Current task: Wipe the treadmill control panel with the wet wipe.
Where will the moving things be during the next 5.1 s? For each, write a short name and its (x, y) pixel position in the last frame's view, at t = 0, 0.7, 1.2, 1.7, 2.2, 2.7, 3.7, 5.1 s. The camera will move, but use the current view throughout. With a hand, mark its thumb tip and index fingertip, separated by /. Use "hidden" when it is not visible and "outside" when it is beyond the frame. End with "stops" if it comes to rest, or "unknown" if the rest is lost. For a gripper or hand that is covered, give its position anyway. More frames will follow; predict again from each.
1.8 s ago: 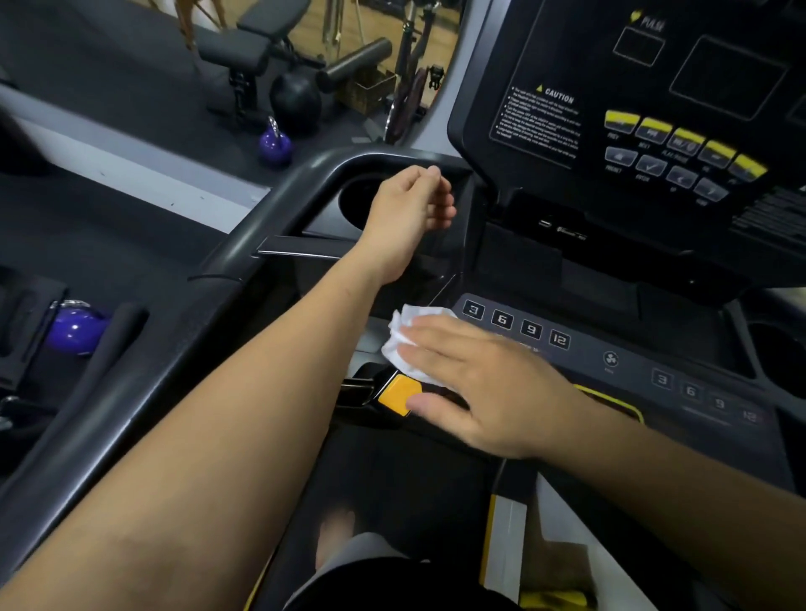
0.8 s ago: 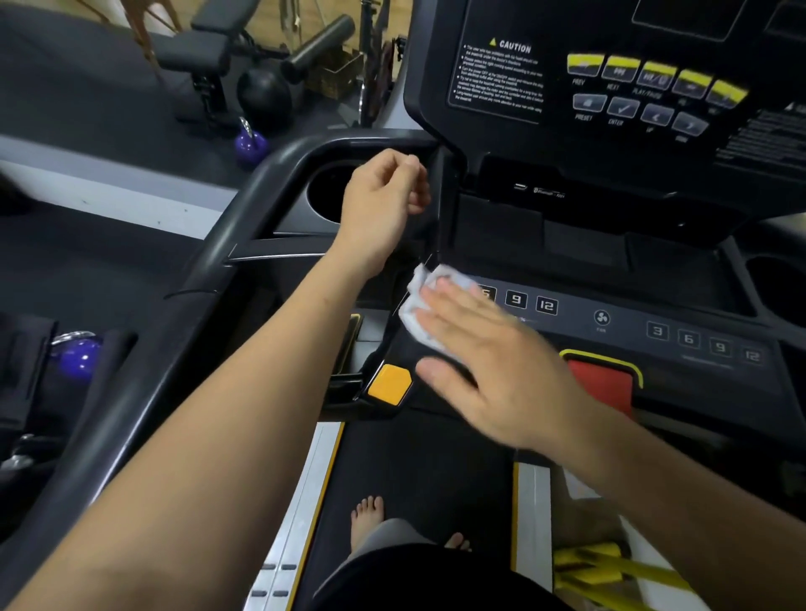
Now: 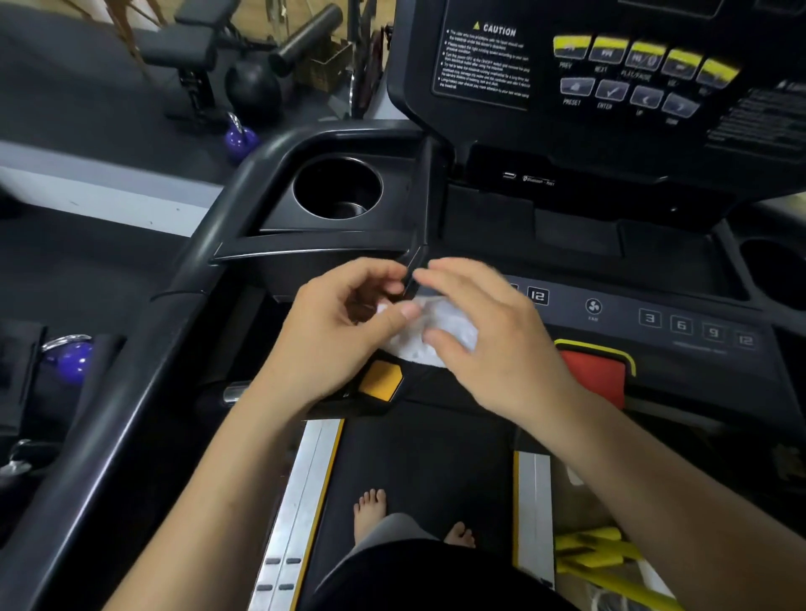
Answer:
white wet wipe: (431, 331) (427, 282) (467, 272) (433, 256) (457, 276) (456, 271) (409, 349) (430, 325)
left hand: (411, 305)/(413, 279) (421, 273)/(400, 276) (386, 238)/(370, 255) (418, 260)/(422, 242) (421, 237)/(384, 162) (449, 270)/(440, 273) (377, 279)/(392, 281) (370, 294)/(397, 291)
right hand: (437, 330)/(419, 284) (471, 252)/(473, 219) (471, 282)/(496, 199) (468, 281)/(473, 215) (490, 253)/(487, 218) (483, 250)/(475, 242) (445, 369)/(425, 331) (409, 399)/(414, 336)

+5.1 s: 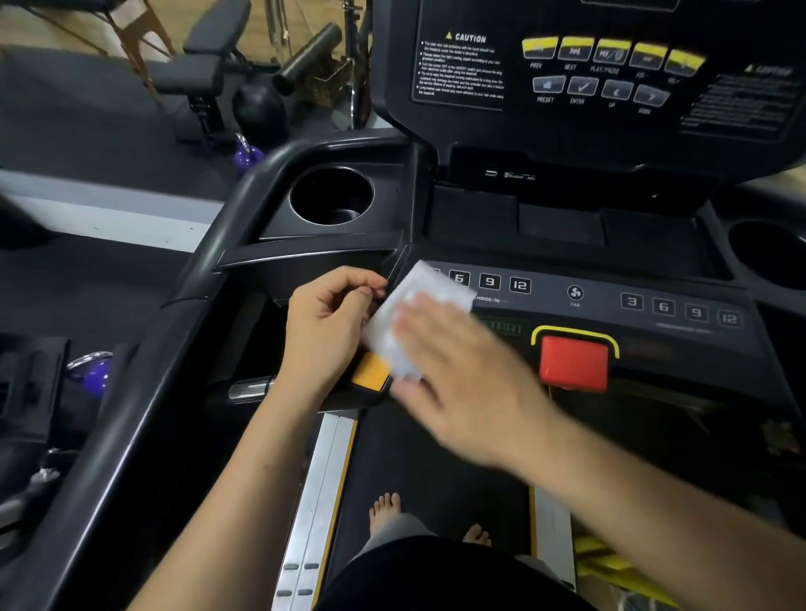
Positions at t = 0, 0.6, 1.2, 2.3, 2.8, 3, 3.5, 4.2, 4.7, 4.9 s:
white wet wipe: (417, 317) (491, 305) (516, 312) (664, 332) (632, 350) (564, 317) (481, 317) (435, 272) (591, 310) (681, 296)
left hand: (360, 292)/(384, 287) (400, 287)/(417, 283) (446, 308)/(455, 289) (512, 325)/(513, 300) (512, 322)/(515, 299) (495, 316)/(510, 292) (428, 335)/(465, 277) (312, 313)/(332, 279) (531, 330)/(523, 287) (606, 358)/(580, 294)
right hand: (398, 388)/(403, 329) (487, 347)/(499, 292) (484, 377)/(497, 319) (618, 363)/(640, 321) (564, 375)/(596, 323) (516, 383)/(527, 321) (452, 403)/(456, 348) (410, 346)/(415, 289) (550, 360)/(561, 310) (649, 323)/(662, 285)

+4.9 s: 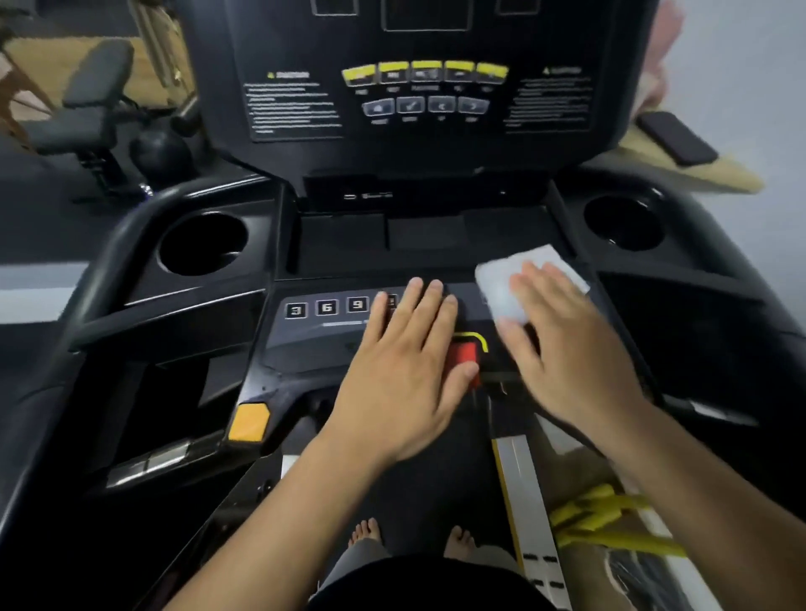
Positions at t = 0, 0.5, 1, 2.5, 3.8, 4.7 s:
white wet wipe: (526, 283) (566, 278) (583, 314) (631, 368) (550, 216) (517, 214)
left hand: (468, 357)/(442, 299) (474, 361)/(442, 305) (549, 362)/(524, 315) (581, 357)/(591, 332) (468, 326)/(469, 305) (458, 277)/(445, 269)
right hand: (501, 314)/(515, 275) (516, 323)/(543, 277) (545, 354)/(573, 305) (603, 406)/(606, 363) (519, 232)/(536, 233) (479, 233)/(500, 232)

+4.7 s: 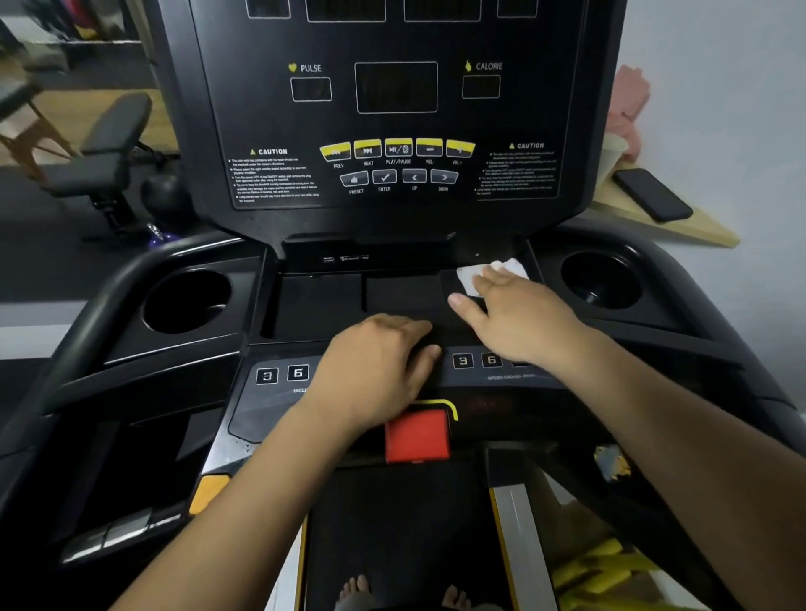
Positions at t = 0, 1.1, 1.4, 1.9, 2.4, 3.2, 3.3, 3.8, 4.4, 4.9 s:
white wet wipe: (491, 277) (409, 312) (318, 319) (275, 288) (275, 296) (275, 308) (263, 303) (292, 310) (269, 262) (276, 300)
left hand: (430, 343)/(420, 331) (377, 332)/(377, 313) (264, 315)/(271, 298) (253, 315)/(263, 325) (243, 315)/(256, 296) (230, 294)/(238, 287) (234, 290)/(235, 281) (287, 322)/(281, 316) (263, 271)/(266, 272) (268, 322)/(285, 303)
right hand: (453, 298)/(478, 292) (372, 330)/(391, 350) (261, 359)/(284, 344) (234, 310)/(276, 343) (259, 329)/(282, 346) (270, 290)/(256, 293) (258, 271)/(246, 280) (310, 287)/(295, 295) (340, 288)/(326, 293) (324, 293)/(315, 303)

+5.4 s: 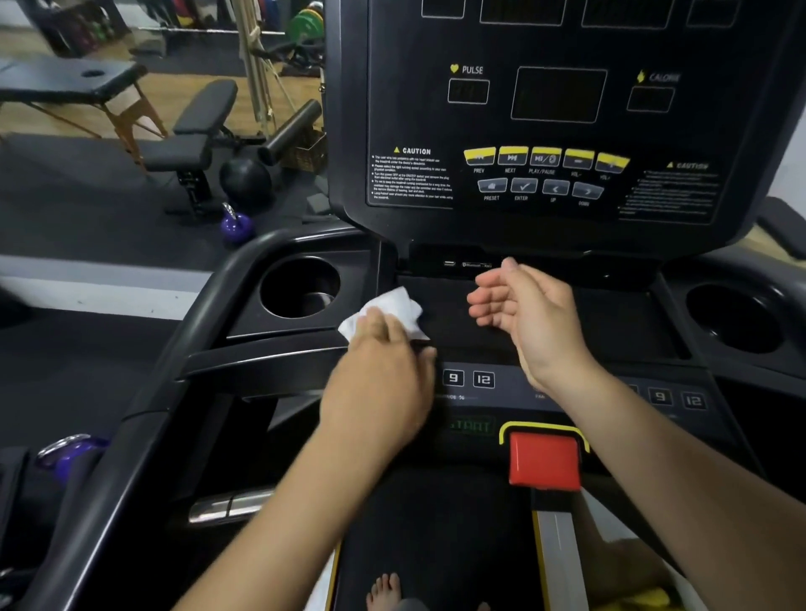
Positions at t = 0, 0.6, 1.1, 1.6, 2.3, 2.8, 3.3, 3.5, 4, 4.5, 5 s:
white wet wipe: (384, 319) (437, 308) (486, 312) (517, 298) (567, 288) (508, 318) hidden hidden hidden (497, 267) (445, 259)
left hand: (430, 359)/(385, 336) (498, 334)/(445, 301) (559, 349)/(496, 325) (615, 346)/(544, 310) (534, 296)/(559, 290) (492, 309)/(498, 303) (543, 301)/(547, 297) (544, 307)/(550, 298) (548, 312)/(551, 310) (480, 284)/(509, 248) (433, 224)/(464, 239)
right hand: (505, 261)/(476, 284) (629, 254)/(601, 258) (618, 290)/(609, 275) (674, 315)/(665, 301) (641, 316)/(632, 304) (611, 309)/(601, 297) (633, 321)/(618, 305) (630, 319)/(616, 304) (616, 315)/(602, 298) (550, 290)/(546, 274) (462, 257)/(465, 229)

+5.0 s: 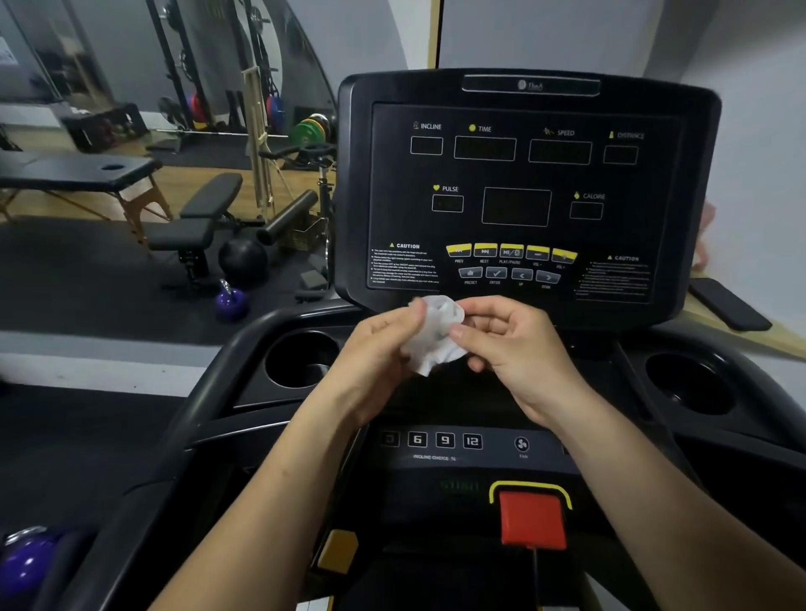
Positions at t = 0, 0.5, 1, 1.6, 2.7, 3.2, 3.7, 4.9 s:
white wet wipe: (435, 334) (402, 339) (424, 341) (496, 322) (453, 313) (424, 297) (399, 299) (450, 299)
left hand: (425, 306)/(450, 318) (377, 283)/(403, 310) (415, 316)/(421, 318) (475, 316)/(479, 304) (461, 311)/(448, 287) (410, 304)/(401, 294) (376, 291)/(385, 289) (421, 223)/(430, 235)
right hand: (449, 332)/(450, 310) (432, 333)/(424, 302) (446, 312)/(445, 275) (508, 297)/(507, 286) (458, 310)/(440, 298) (428, 294)/(422, 288) (428, 294)/(426, 294) (451, 288)/(449, 297)

